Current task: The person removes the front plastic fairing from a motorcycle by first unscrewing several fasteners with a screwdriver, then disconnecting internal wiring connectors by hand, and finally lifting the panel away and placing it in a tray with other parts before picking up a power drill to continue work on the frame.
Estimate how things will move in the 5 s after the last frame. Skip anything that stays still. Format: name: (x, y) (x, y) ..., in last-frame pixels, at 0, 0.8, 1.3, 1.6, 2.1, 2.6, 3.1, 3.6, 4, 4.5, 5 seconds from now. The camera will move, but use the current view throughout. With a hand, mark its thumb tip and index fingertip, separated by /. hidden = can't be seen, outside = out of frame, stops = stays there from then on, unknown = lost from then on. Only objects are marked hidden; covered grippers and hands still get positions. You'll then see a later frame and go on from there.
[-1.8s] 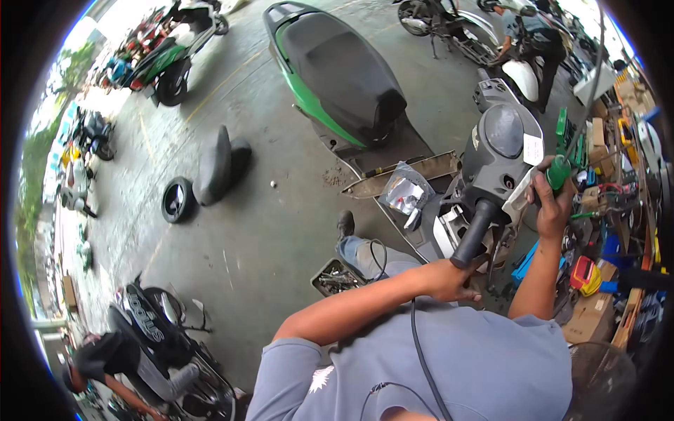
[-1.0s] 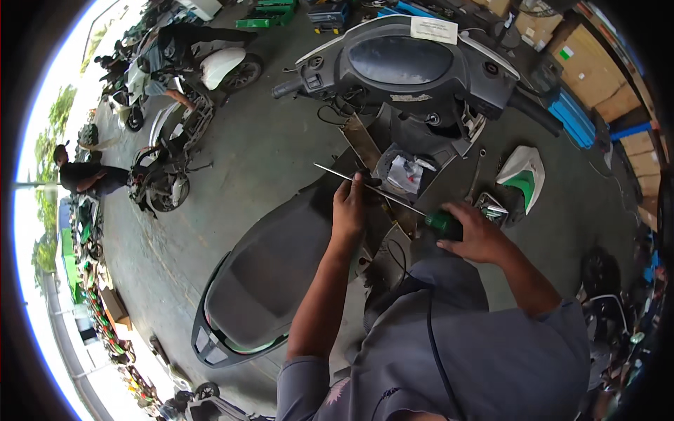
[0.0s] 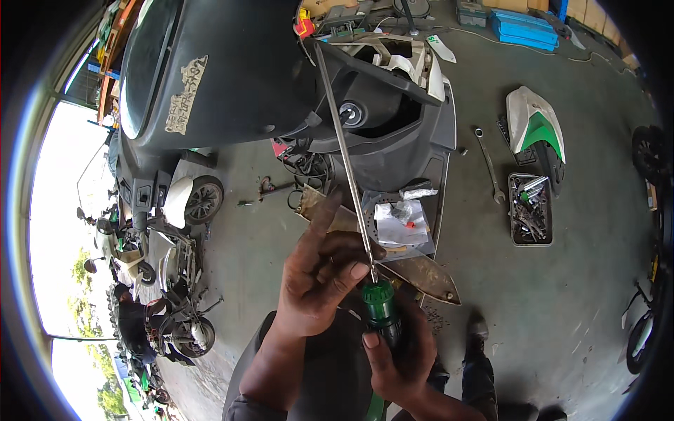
long screwdriver with green and black handle: (364, 237) (277, 305) (257, 288) (255, 288) (253, 288) (226, 302) (220, 303) (213, 302) (208, 305) (225, 308) (233, 307)
left hand: (361, 269)/(331, 196) (222, 183)/(232, 163) (202, 171)/(204, 151) (198, 168)/(200, 145) (198, 167)/(202, 154) (185, 175)/(196, 163) (189, 174)/(203, 175) (180, 188)/(193, 175) (180, 168)/(191, 154) (190, 160)/(195, 153) (198, 153)/(208, 149)
right hand: (362, 336)/(395, 297) (303, 380)/(335, 338) (267, 361)/(314, 308) (270, 361)/(318, 308) (265, 362)/(314, 309) (261, 336)/(225, 341) (208, 347)/(242, 327) (197, 286)/(213, 284) (184, 283)/(190, 277) (189, 276)/(207, 277) (202, 283)/(217, 268)

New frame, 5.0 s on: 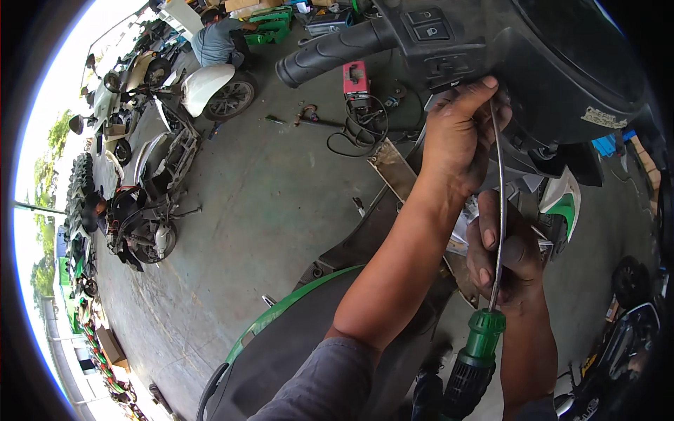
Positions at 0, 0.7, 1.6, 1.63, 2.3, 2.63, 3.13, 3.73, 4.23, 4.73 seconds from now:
long screwdriver with green and black handle: (497, 279) (503, 284) (538, 247) (538, 246) (560, 249) (536, 249) (531, 258) (545, 258) (549, 259) (568, 257)
left hand: (490, 82)/(493, 87) (486, 88)/(484, 92) (530, 122)/(531, 115) (530, 122)/(531, 114) (541, 117)/(545, 137) (542, 119)/(545, 140) (529, 117)/(548, 148) (540, 128)/(547, 155) (540, 126)/(546, 155) (546, 136)/(541, 153)
right hand: (514, 249)/(488, 227) (520, 269)/(485, 245) (536, 307)/(537, 281) (537, 307)/(537, 281) (564, 330)/(560, 283) (535, 294)/(510, 277) (523, 310)/(513, 273) (515, 326)/(525, 277) (550, 275)/(540, 248) (563, 235)/(560, 237)

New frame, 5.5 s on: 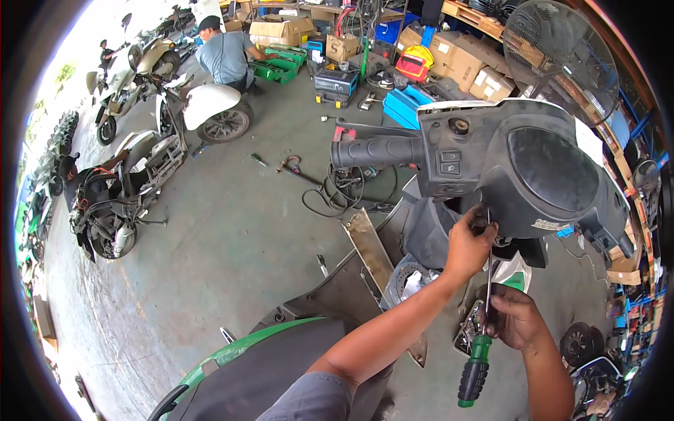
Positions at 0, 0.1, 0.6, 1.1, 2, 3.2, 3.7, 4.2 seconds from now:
long screwdriver with green and black handle: (488, 310) (489, 309) (503, 319) (483, 321) (468, 319) outside outside (572, 359)
left hand: (495, 224)/(483, 205) (495, 223)/(483, 205) (504, 224)/(493, 204) (498, 221)/(489, 206) (491, 214)/(486, 203) (354, 298)/(352, 301) (388, 304)/(388, 292) (593, 286)/(582, 270)
right hand: (494, 297)/(483, 299) (497, 301)/(485, 298) (502, 304)/(496, 304) (486, 303)/(474, 301) (483, 303)/(465, 295) outside outside (558, 405)/(554, 393)

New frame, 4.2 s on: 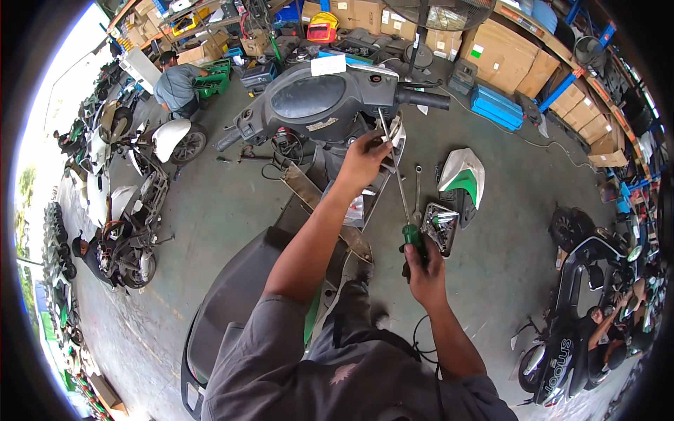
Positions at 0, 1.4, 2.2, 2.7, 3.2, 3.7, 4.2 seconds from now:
long screwdriver with green and black handle: (405, 206) (402, 162) (384, 168) (381, 167) (380, 162) (386, 165) (379, 165)
left hand: (391, 146)/(387, 139) (399, 114)/(404, 120) (384, 116)/(387, 116) (374, 109)/(381, 115) (373, 104)/(376, 112) (377, 104)/(380, 115) (382, 101)/(387, 108)
right hand: (408, 248)/(410, 241) (418, 193)/(392, 196) (385, 209)/(387, 209) (373, 204)/(395, 189) (383, 185)/(388, 183) (391, 186)/(384, 189) (389, 179)/(385, 188)

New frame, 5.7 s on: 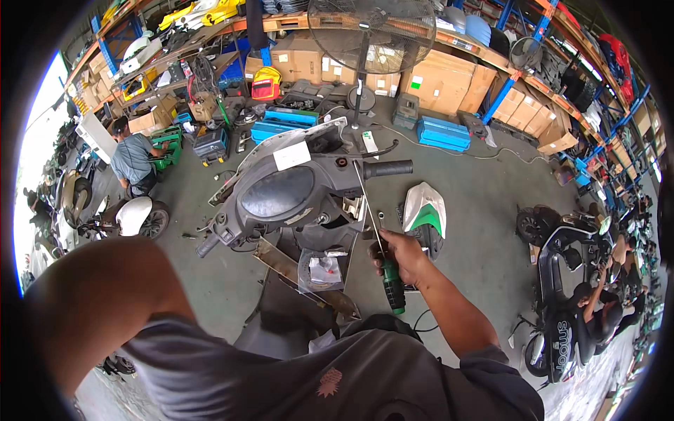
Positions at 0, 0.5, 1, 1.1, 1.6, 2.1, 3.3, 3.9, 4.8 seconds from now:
long screwdriver with green and black handle: (379, 242) (376, 248) (367, 245) (384, 243) (385, 246) (385, 247) (387, 271) (353, 299) (343, 306)
right hand: (383, 230)/(373, 240) (379, 234)/(370, 239) (375, 230)/(368, 236) (379, 231)/(375, 237) (382, 236)/(383, 242) (388, 242)/(379, 245) (384, 261)/(376, 262) (364, 303)/(365, 302) (342, 306)/(343, 306)

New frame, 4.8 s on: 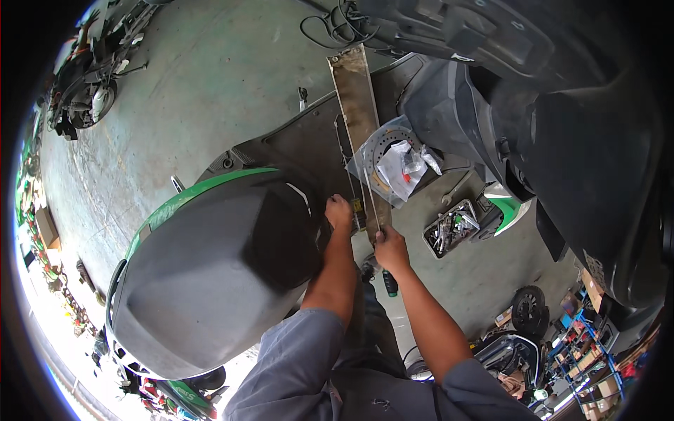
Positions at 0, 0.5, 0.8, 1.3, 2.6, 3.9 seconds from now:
long screwdriver with green and black handle: (379, 234) (350, 173) (331, 182) (331, 182) hidden hidden
white plastic front handlebar fairing: hidden hidden hidden hidden (619, 83) (582, 91)
left hand: (333, 193)/(334, 199) (338, 229)/(335, 231) (354, 257)/(347, 252) unknown
right hand: (377, 232)/(378, 230) (346, 171)/(352, 162) (400, 253)/(403, 249) (496, 320)/(493, 316) unknown

